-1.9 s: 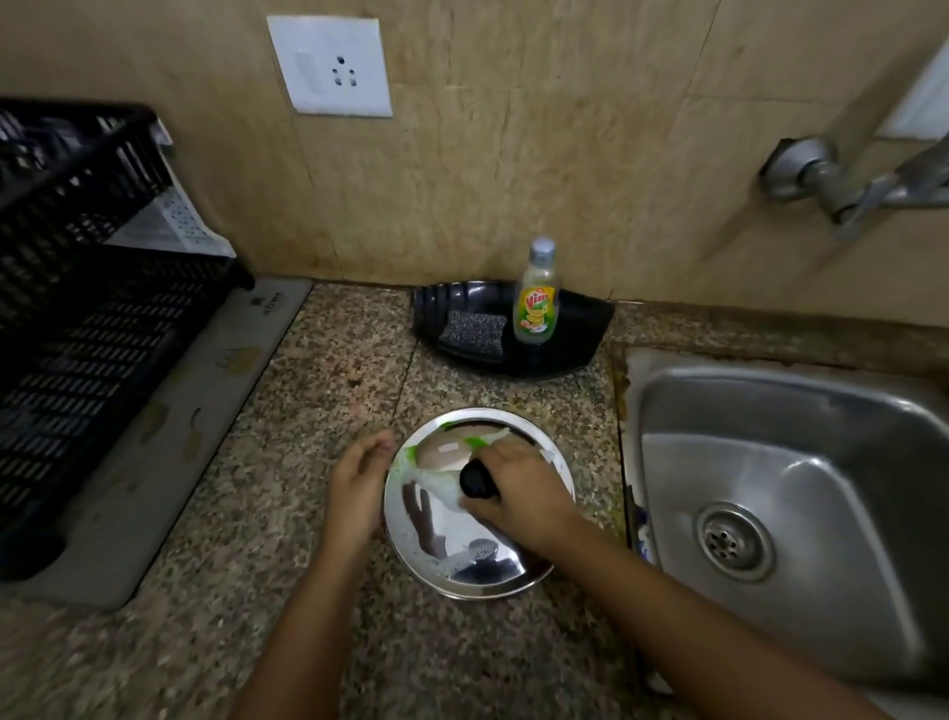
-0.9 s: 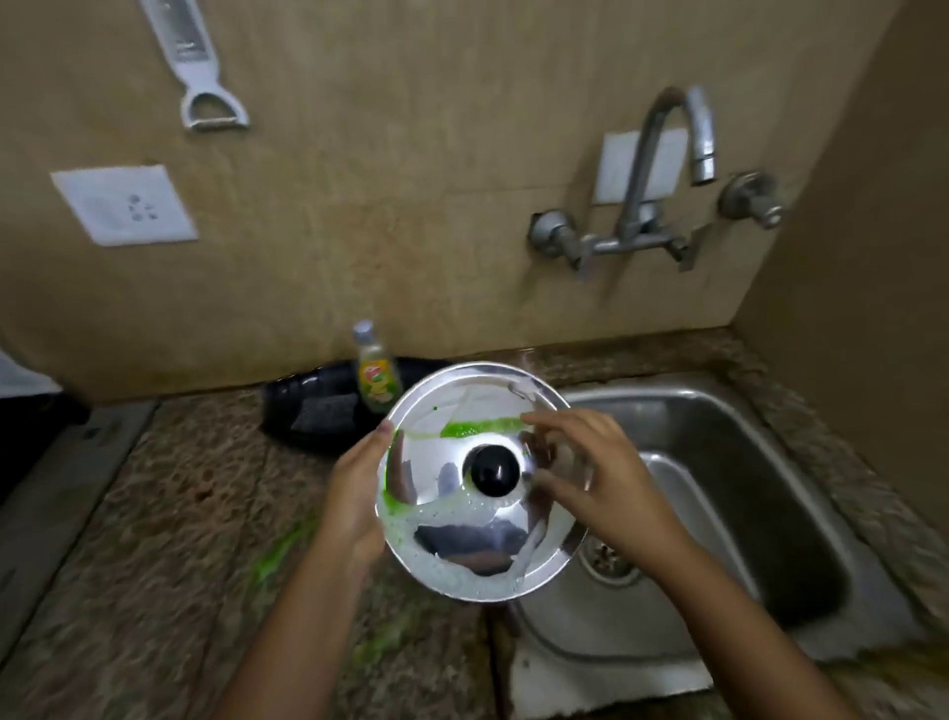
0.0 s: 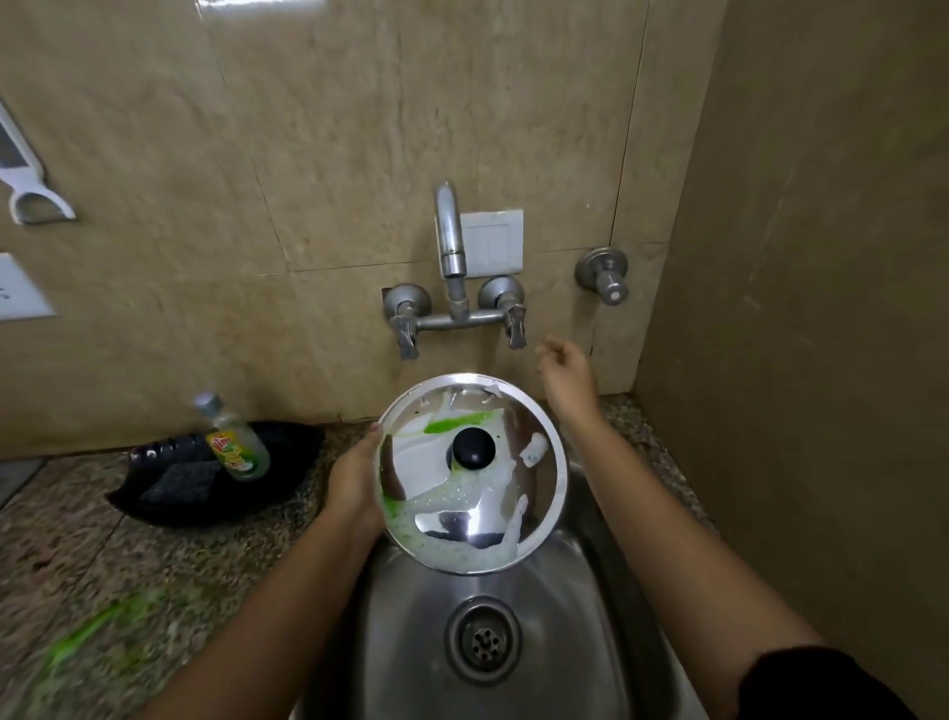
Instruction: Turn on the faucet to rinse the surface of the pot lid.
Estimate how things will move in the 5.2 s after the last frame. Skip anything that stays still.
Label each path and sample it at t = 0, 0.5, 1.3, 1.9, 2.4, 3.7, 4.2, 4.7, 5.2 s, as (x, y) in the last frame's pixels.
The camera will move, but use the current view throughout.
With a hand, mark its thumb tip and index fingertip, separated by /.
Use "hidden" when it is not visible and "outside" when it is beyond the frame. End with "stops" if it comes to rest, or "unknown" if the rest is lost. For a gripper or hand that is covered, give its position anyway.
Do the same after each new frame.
steel pot lid with black knob: (472, 472) (472, 477) (481, 466) (453, 448) (457, 440) (466, 465) (469, 474) (466, 475) (447, 466)
left hand: (385, 425)/(415, 432) (389, 426)/(415, 434) (397, 425)/(423, 432) (370, 417)/(395, 429) (372, 429)/(396, 439) (386, 435)/(406, 437) (394, 414)/(414, 432) (393, 415)/(412, 433) (372, 428)/(385, 445)
right hand: (539, 349)/(542, 338) (507, 303)/(504, 343) (432, 430)/(448, 386) (488, 491)/(461, 449) (432, 519)/(407, 479) (503, 384)/(503, 383) (458, 379)/(454, 381) (504, 382)/(505, 385) (505, 418)/(492, 392)

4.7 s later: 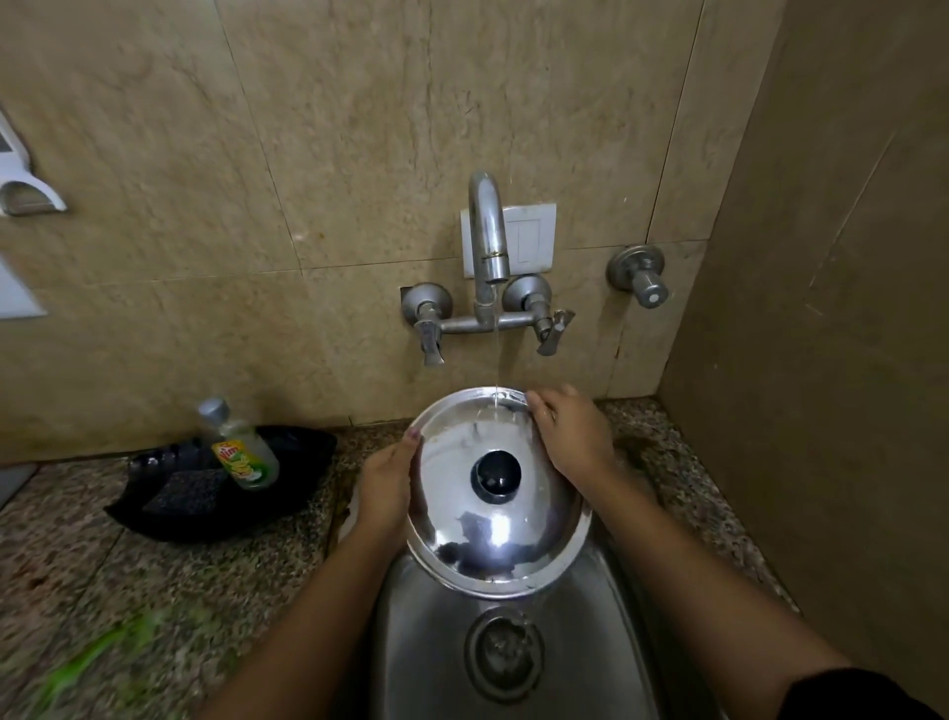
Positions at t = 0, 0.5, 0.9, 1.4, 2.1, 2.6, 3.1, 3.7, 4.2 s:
steel pot lid with black knob: (497, 491) (476, 482) (509, 445) (491, 462) (521, 466) (533, 482) (494, 469) (515, 485) (484, 459)
left hand: (418, 427)/(437, 445) (394, 440)/(409, 458) (428, 417)/(441, 433) (412, 421)/(430, 444) (437, 424)/(455, 443) (444, 417)/(470, 447) (404, 424)/(427, 449) (428, 422)/(447, 446) (397, 420)/(420, 444)
right hand: (535, 390)/(533, 393) (537, 429)/(520, 401) (530, 389)/(516, 382) (471, 448)/(452, 422) (498, 425)/(492, 403) (493, 420)/(518, 391) (514, 523)/(477, 485) (521, 407)/(500, 388) (549, 457)/(547, 414)

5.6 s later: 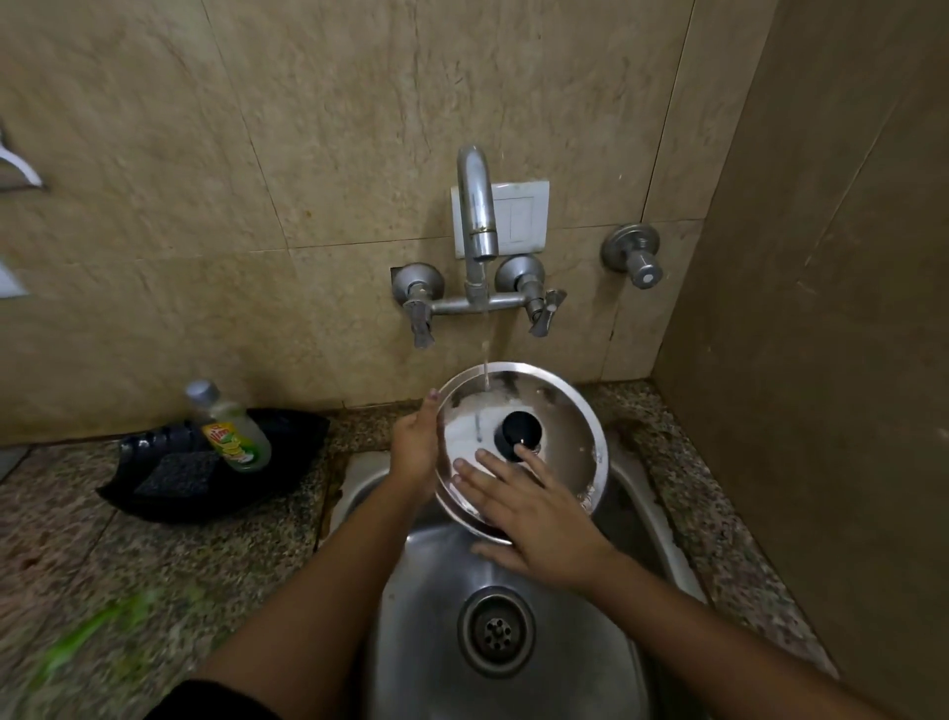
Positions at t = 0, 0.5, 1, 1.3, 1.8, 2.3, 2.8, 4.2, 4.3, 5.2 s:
steel pot lid with black knob: (517, 451) (469, 550) (492, 559) (504, 494) (503, 496) (510, 507) (513, 514) (488, 511) (494, 512) (495, 510)
left hand: (438, 391)/(461, 417) (356, 484)/(385, 533) (413, 515)/(441, 534) (423, 462)/(453, 475) (422, 466)/(451, 479) (431, 472)/(460, 489) (430, 479)/(459, 495) (459, 471)/(459, 463) (467, 471)/(468, 462) (475, 463)/(478, 448)
right hand: (476, 537)/(459, 477) (471, 487)/(465, 466) (535, 495)/(532, 488) (437, 503)/(434, 457) (437, 489)/(440, 444) (452, 487)/(459, 439) (455, 484)/(464, 434) (461, 429)/(477, 435) (434, 448)/(456, 446) (440, 438)/(484, 440)

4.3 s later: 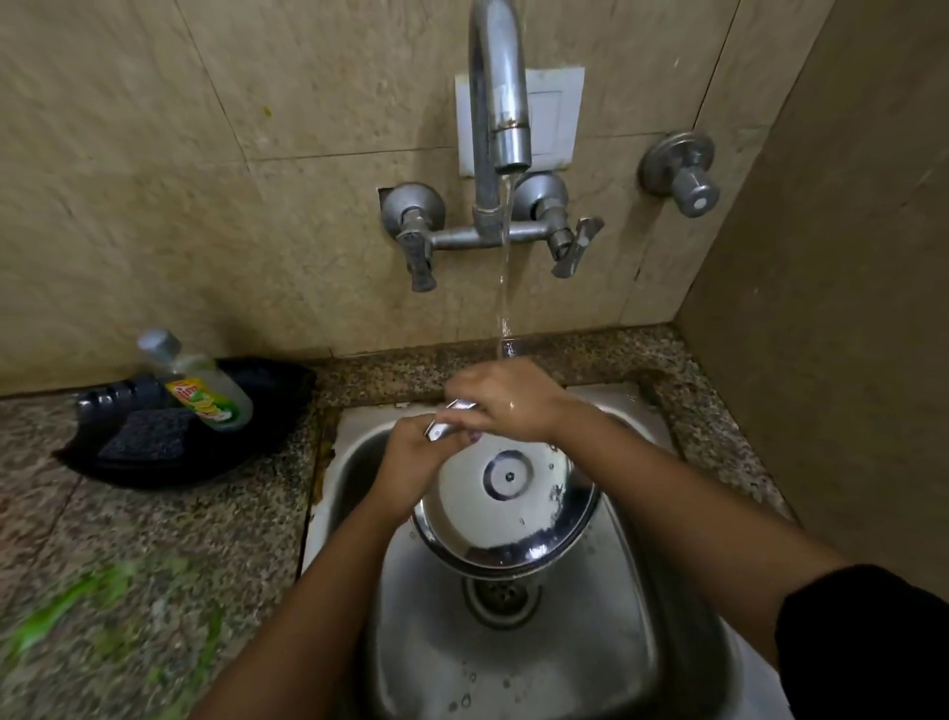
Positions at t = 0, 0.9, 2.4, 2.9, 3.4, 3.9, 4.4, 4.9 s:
steel pot lid with black knob: (507, 480) (509, 478) (485, 472) (485, 471) (516, 468) (508, 453) (488, 429) (526, 464)
left hand: (476, 434)/(476, 423) (485, 425)/(488, 408) (444, 406)/(450, 399) (447, 407)/(454, 398) (423, 415)/(455, 430) (410, 410)/(444, 423) (392, 399)/(426, 414) (428, 403)/(457, 436)
right hand: (438, 410)/(463, 405) (445, 399)/(495, 399) (477, 359)/(515, 387) (496, 359)/(523, 398) (441, 421)/(453, 363) (489, 394)/(517, 340) (506, 457)/(510, 396) (468, 334)/(481, 359)

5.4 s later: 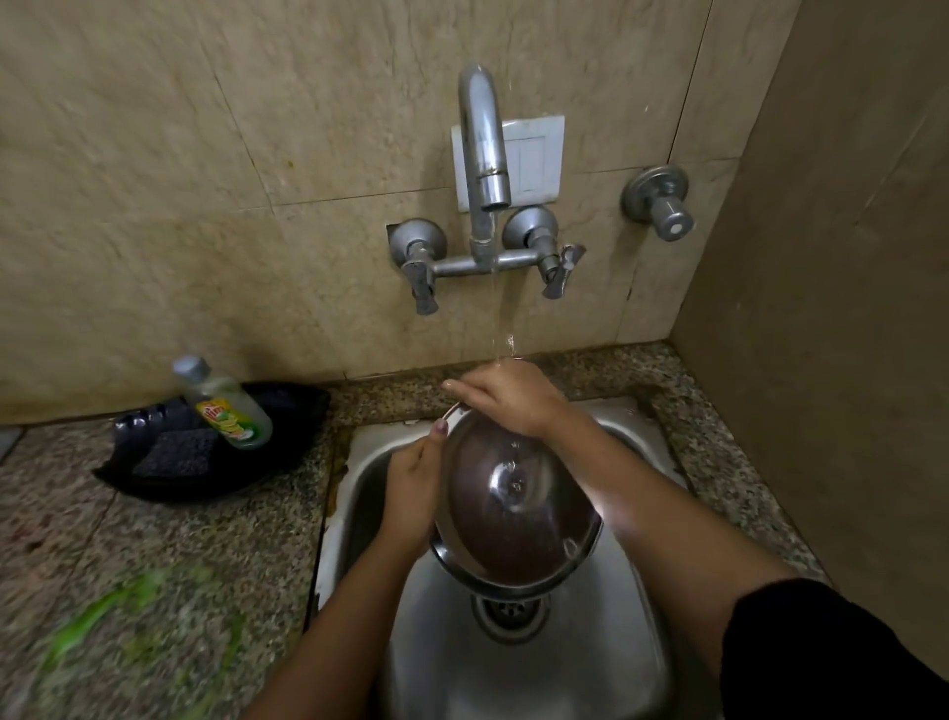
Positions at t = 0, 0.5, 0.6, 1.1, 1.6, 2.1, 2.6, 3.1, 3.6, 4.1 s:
steel pot lid with black knob: (513, 487) (513, 482) (514, 483) (501, 475) (506, 477) (504, 473) (483, 468) (493, 449) (500, 448) (480, 470)
left hand: (438, 421)/(465, 454) (470, 433)/(471, 422) (472, 432)/(473, 423) (448, 434)/(453, 429) (464, 413)/(465, 422) (459, 416)/(463, 424) (397, 402)/(427, 431) (397, 397)/(431, 426) (407, 406)/(439, 426) (394, 432)/(421, 439)
right hand: (448, 383)/(477, 410) (509, 383)/(492, 370) (514, 375)/(497, 370) (505, 371)/(502, 379) (492, 372)/(492, 378) (496, 367)/(502, 382) (553, 389)/(549, 414) (461, 497)/(452, 441) (422, 474)/(420, 415) (530, 505)/(501, 492)

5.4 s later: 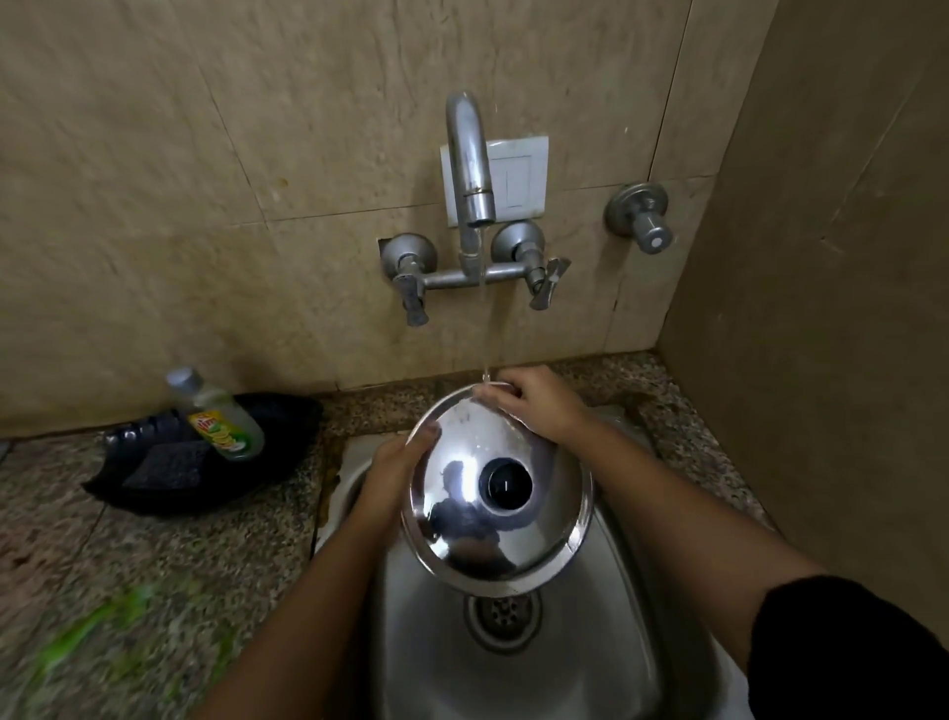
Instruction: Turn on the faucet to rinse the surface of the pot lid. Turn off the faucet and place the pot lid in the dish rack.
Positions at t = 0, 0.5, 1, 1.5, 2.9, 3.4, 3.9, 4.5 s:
steel pot lid with black knob: (497, 488) (483, 483) (476, 462) (461, 412) (463, 457) (477, 444) (471, 446) outside
left hand: (442, 426)/(453, 447) (448, 420)/(451, 429) (426, 393)/(438, 405) (384, 387)/(405, 400) (384, 389)/(400, 431) (347, 442)/(383, 468) (346, 473)/(390, 477) outside
right hand: (475, 385)/(501, 404) (445, 392)/(477, 404) (448, 366)/(486, 387) (546, 370)/(534, 373) (530, 313)/(548, 281) (577, 397)/(558, 405) (555, 382)/(533, 387) (49, 346)/(13, 358)

